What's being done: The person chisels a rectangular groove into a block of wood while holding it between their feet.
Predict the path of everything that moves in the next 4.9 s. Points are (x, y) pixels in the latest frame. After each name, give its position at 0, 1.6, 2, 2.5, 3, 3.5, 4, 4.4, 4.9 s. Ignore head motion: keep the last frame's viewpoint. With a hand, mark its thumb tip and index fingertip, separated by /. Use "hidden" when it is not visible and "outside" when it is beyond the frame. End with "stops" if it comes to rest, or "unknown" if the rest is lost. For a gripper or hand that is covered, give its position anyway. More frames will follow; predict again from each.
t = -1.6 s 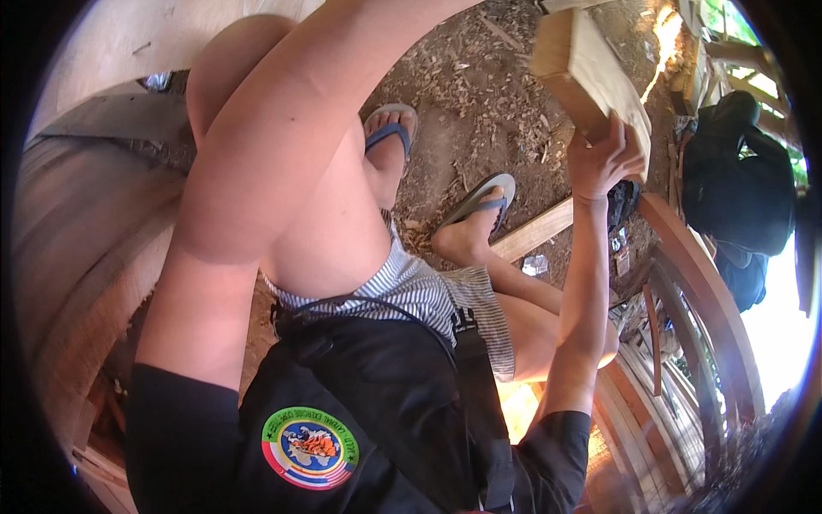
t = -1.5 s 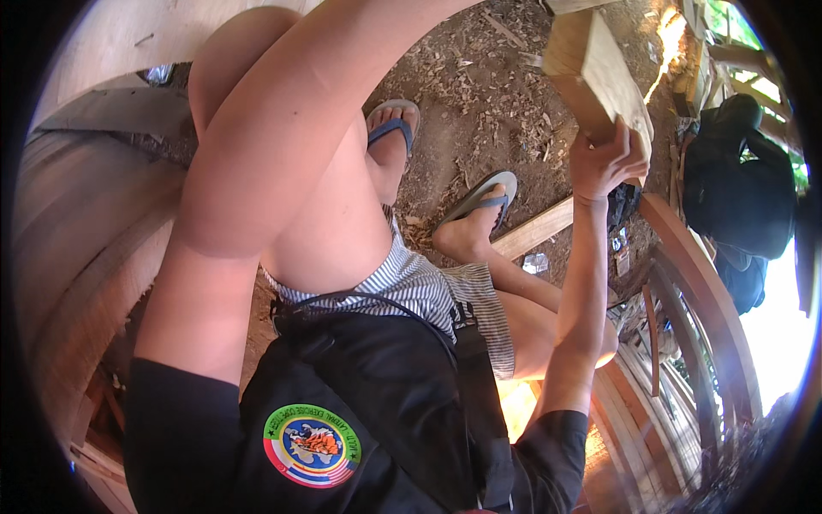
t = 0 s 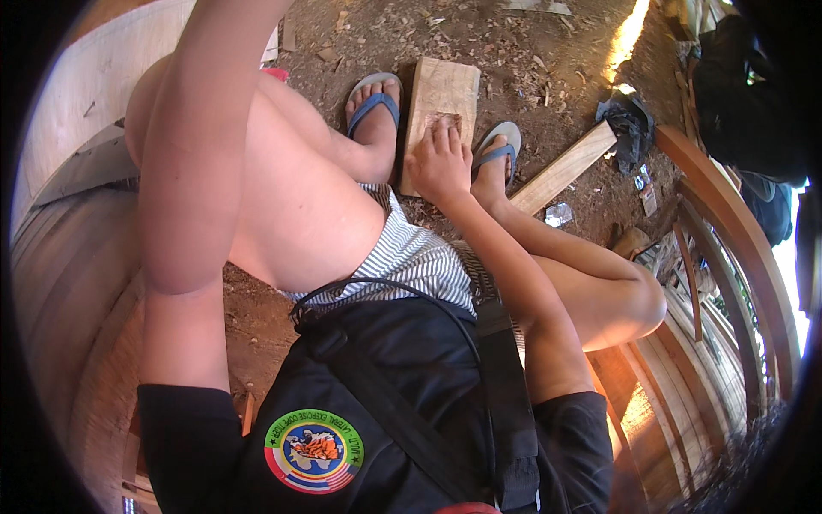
blue-handled chisel: hidden (441, 66) (439, 62) (476, 76) (467, 59) (472, 54) (478, 65) (392, 40) (442, 48)
long wooden plank: (561, 171) (597, 150) (582, 137) (669, 198) (594, 130) (662, 179) (563, 119) (591, 150) (575, 150)
left hand: outside (444, 78)/(453, 57) (445, 75)/(449, 56) (480, 95)/(481, 72) (475, 76)/(470, 53) (482, 72)/(481, 39) (488, 86)/(483, 55) (391, 19)/(383, 25) (455, 56)/(431, 53)
right hand: (416, 152)/(429, 127) (592, 103)/(577, 105) (570, 95)/(559, 103) (674, 111)/(631, 76) (556, 167)/(597, 108) (621, 177)/(662, 131) (539, 180)/(574, 123) (559, 181)/(587, 150) (540, 179)/(572, 141)

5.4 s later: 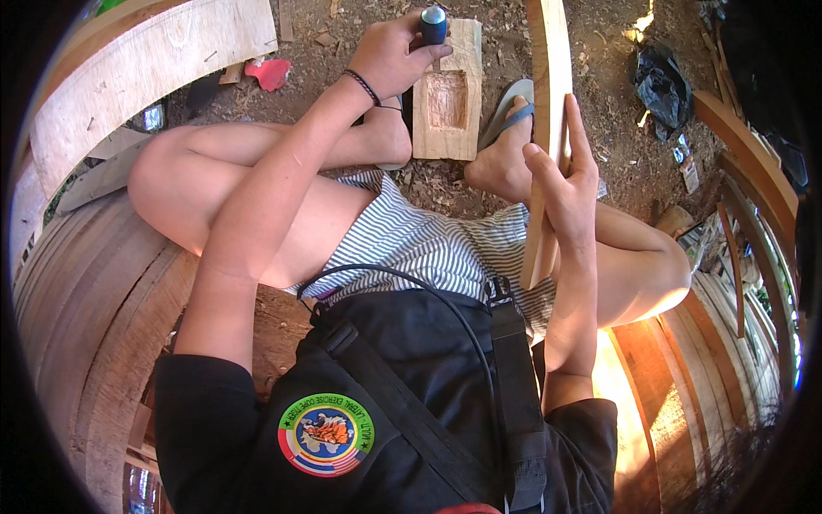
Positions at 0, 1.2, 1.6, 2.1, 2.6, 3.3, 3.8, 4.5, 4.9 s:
blue-handled chisel: (434, 33) (447, 42) (448, 42) (454, 50) (450, 44) (455, 51) (454, 61) (446, 60) (432, 44)
long wooden plank: (552, 105) (542, 104) (539, 105) (516, 100) (655, 98) (515, 113) (503, 126) (500, 124) (496, 117)
left hand: (446, 48)/(436, 34) (458, 57)/(457, 28) (458, 56)/(455, 24) (465, 69)/(468, 34) (459, 66)/(452, 42) (483, 57)/(477, 35) (483, 67)/(469, 61) (476, 61)/(465, 56) (460, 49)/(450, 47)
right hand: (528, 150)/(565, 101) (523, 154)/(560, 102) (522, 156)/(559, 103) (502, 186)/(543, 108) (536, 171)/(606, 82) (511, 153)/(524, 111) (511, 137)/(492, 126) (509, 135)/(492, 115) (498, 128)/(488, 112)

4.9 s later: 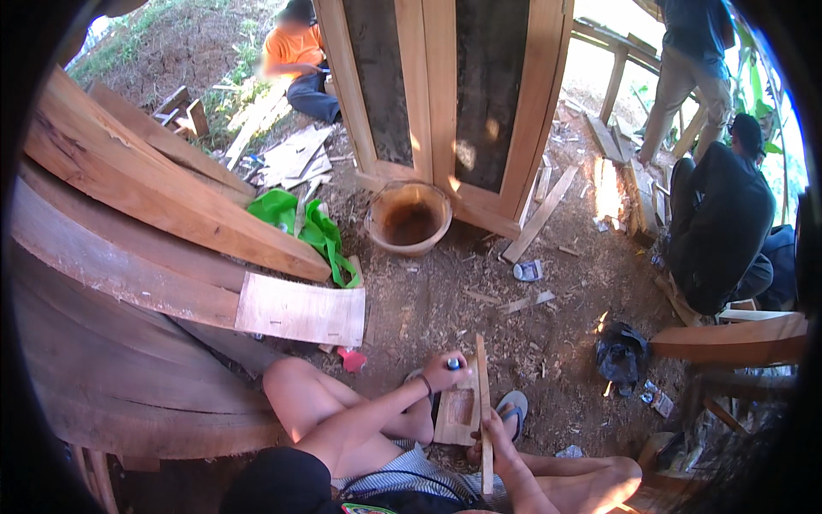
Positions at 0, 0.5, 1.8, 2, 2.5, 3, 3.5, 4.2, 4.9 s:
blue-handled chisel: (453, 366) (464, 364) (427, 365) (428, 367) (427, 368) (424, 368) (417, 369) (454, 365) (433, 384)
left hand: (469, 370)/(463, 369) (473, 378)/(469, 373) (439, 367)/(433, 362) (440, 369)/(434, 364) (438, 366)/(432, 364) (435, 367)/(428, 364) (433, 372)/(424, 371) (465, 377)/(454, 371) (448, 389)/(439, 383)
right hand: (485, 417)/(482, 409) (475, 418)/(476, 406) (497, 416)/(503, 410) (495, 417)/(506, 409) (495, 418)/(505, 409) (494, 418)/(505, 409) (490, 421)/(494, 411) (495, 421)/(470, 427) (497, 421)/(474, 430)

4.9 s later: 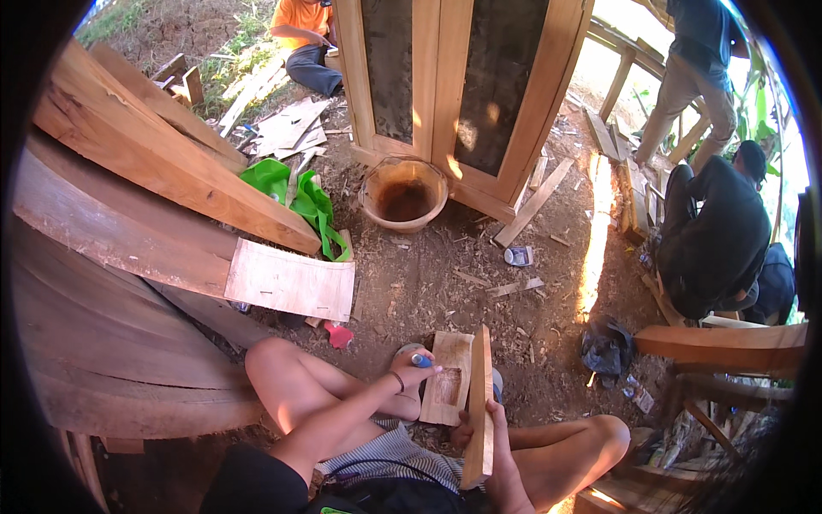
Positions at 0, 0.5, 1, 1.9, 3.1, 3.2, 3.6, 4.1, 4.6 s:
blue-handled chisel: (425, 364) (435, 383) (437, 357) (416, 345) (415, 349) (416, 350) (416, 350) (416, 352) (423, 361)
long wooden plank: (480, 405) (522, 369) (513, 383) (524, 394) (523, 398) (522, 398) (521, 400) (518, 403) (491, 392)
left hand: (441, 370)/(432, 363) (446, 387)/(440, 375) (448, 365)/(441, 356) (425, 348)/(415, 340) (425, 352)/(421, 350) (426, 353)/(423, 350) (426, 354)/(423, 350) (428, 358)/(419, 354) (438, 369)/(429, 357)
right hand: (491, 403)/(467, 412) (529, 383)/(516, 374) (519, 384)/(505, 384) (529, 388)/(525, 378) (528, 392)/(522, 383) (525, 395)/(522, 385) (523, 397)/(522, 386) (520, 398)/(519, 387) (489, 432)/(497, 391)

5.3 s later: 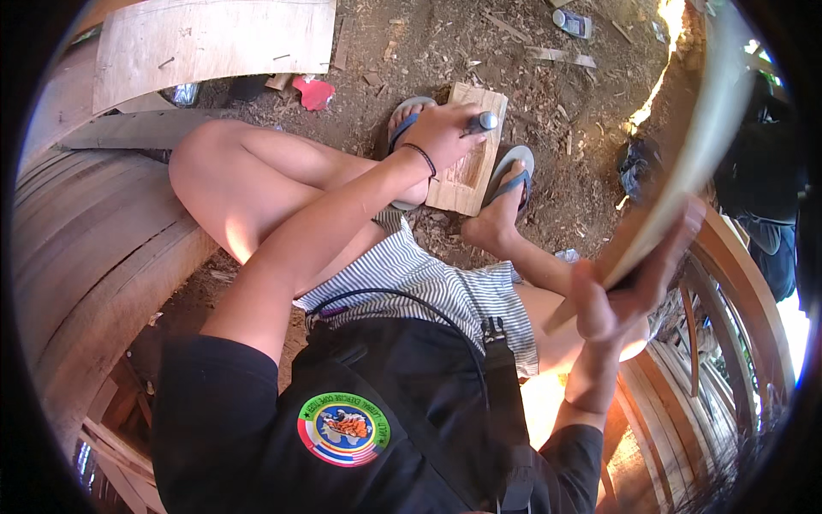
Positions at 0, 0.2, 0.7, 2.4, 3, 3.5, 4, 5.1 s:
blue-handled chisel: (477, 126) (469, 134) (494, 79) (456, 90) (462, 77) (468, 83) (478, 89) (508, 94)
long wooden plank: (681, 173) (518, 155) (636, 114) (519, 167) (516, 171) (516, 173) (545, 156) (642, 127)
left hand: (480, 139)/(483, 116) (483, 131)/(490, 112) (515, 96)/(509, 78) (479, 98)/(476, 69) (470, 91)/(468, 74) (472, 97)/(476, 84) (481, 107)/(486, 94) (495, 113)/(508, 95)
right hand: (541, 264)/(598, 189) (536, 229)/(576, 161) (604, 153)/(650, 117) (504, 193)/(535, 164) (502, 195)/(533, 168) (501, 195)/(533, 167) (529, 196)/(562, 159) (577, 208)/(619, 162)

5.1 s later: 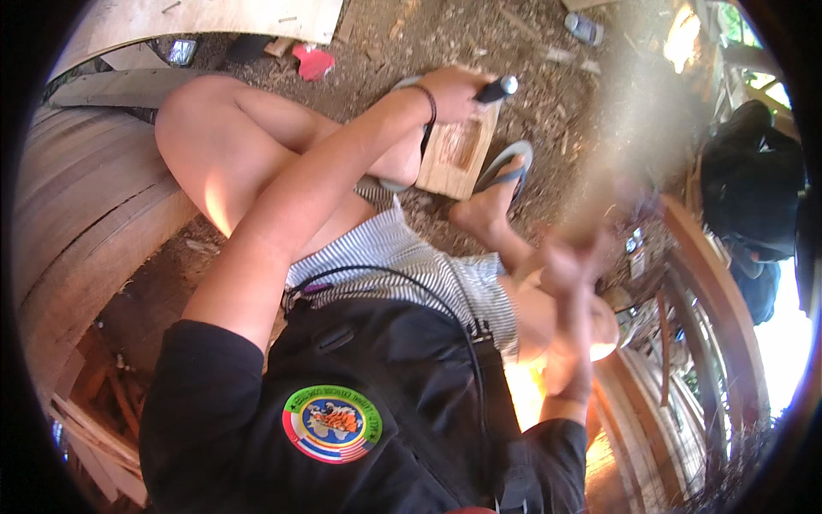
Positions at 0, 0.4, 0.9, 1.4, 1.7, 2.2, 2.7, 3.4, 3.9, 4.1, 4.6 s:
blue-handled chisel: (491, 93) (493, 92) (474, 96) (433, 112) (406, 90) (414, 87) stops
long wooden plank: (616, 141) (558, 130) (539, 137) (538, 176) (533, 183) (531, 185) (524, 182) stops
left hand: (477, 111)/(491, 93) (479, 109)/(485, 94) (470, 107)/(472, 93) (444, 127)/(437, 109) (418, 75)/(400, 70) (425, 84)/(415, 70) (424, 88)/(412, 75) (424, 89)/(410, 80) stops
right hand: (546, 213)/(591, 171) (544, 199)/(569, 171) (519, 210)/(559, 160) (519, 204)/(554, 174) (521, 193)/(551, 164) (520, 197)/(548, 171) (512, 197)/(538, 170) (509, 200)/(537, 171) (505, 204)/(537, 171) stops

